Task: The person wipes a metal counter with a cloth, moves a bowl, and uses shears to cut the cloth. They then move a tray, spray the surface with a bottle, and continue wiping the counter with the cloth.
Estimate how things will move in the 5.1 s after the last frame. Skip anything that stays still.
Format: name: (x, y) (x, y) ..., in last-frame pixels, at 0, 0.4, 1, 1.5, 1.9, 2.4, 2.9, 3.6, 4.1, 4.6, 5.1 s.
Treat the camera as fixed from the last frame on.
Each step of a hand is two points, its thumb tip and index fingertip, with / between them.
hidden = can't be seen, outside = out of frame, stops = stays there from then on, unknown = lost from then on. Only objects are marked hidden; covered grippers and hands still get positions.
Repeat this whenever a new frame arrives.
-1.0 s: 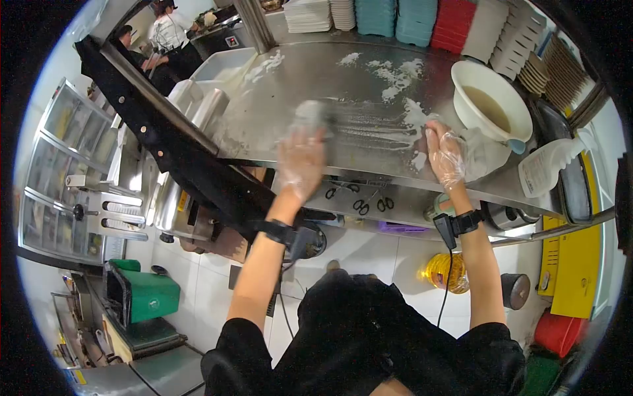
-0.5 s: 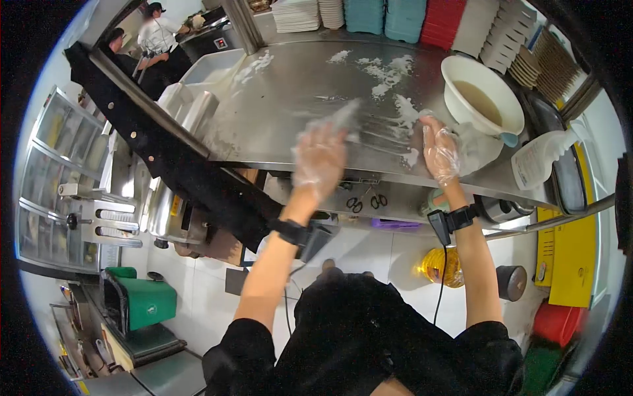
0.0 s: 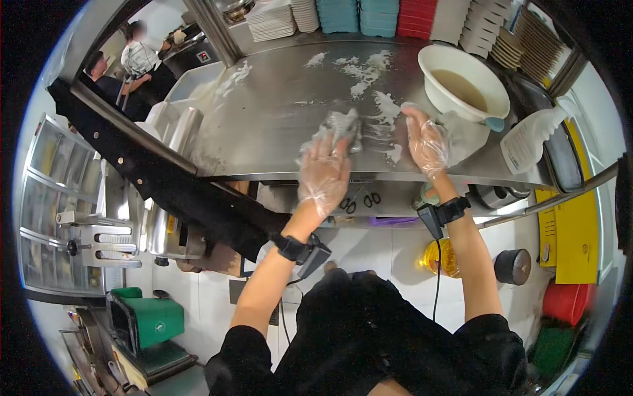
light gray cleaning cloth: (337, 131) (389, 135) (328, 109) (289, 107) (369, 131) (360, 121) (350, 125) (333, 99) (342, 87) (378, 70) (397, 66)
left hand: (346, 160)/(343, 136) (412, 160)/(409, 133) (339, 138)/(341, 117) (300, 118)/(302, 104) (363, 146)/(370, 130) (360, 144)/(370, 124) (302, 132)/(306, 115) (308, 136)/(312, 121) (298, 133)/(300, 117) stops
right hand: (411, 119)/(407, 112) (422, 114)/(419, 103) (417, 115)/(415, 106) (413, 119)/(412, 109) (406, 126)/(405, 116) (391, 128)/(389, 118) (339, 154)/(350, 121) (340, 112)/(333, 99) (348, 101)/(339, 84) (379, 80)/(375, 73) (391, 72)/(398, 64)

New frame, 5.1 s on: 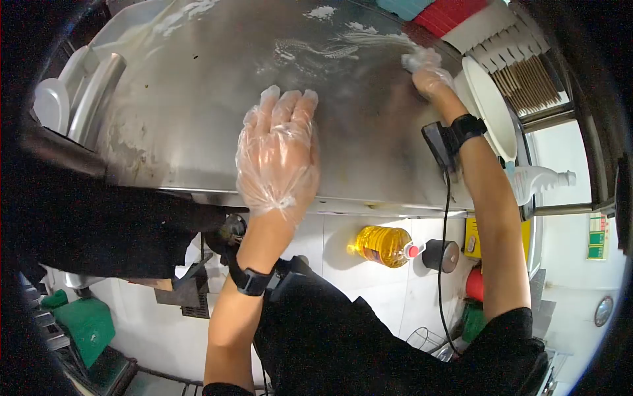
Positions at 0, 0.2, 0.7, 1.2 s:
light gray cleaning cloth: (419, 60) (419, 49) (363, 45) (368, 37)
right hand: (413, 65)/(419, 57) (407, 57)/(410, 62) (390, 69)/(381, 39) (391, 60)/(383, 40)

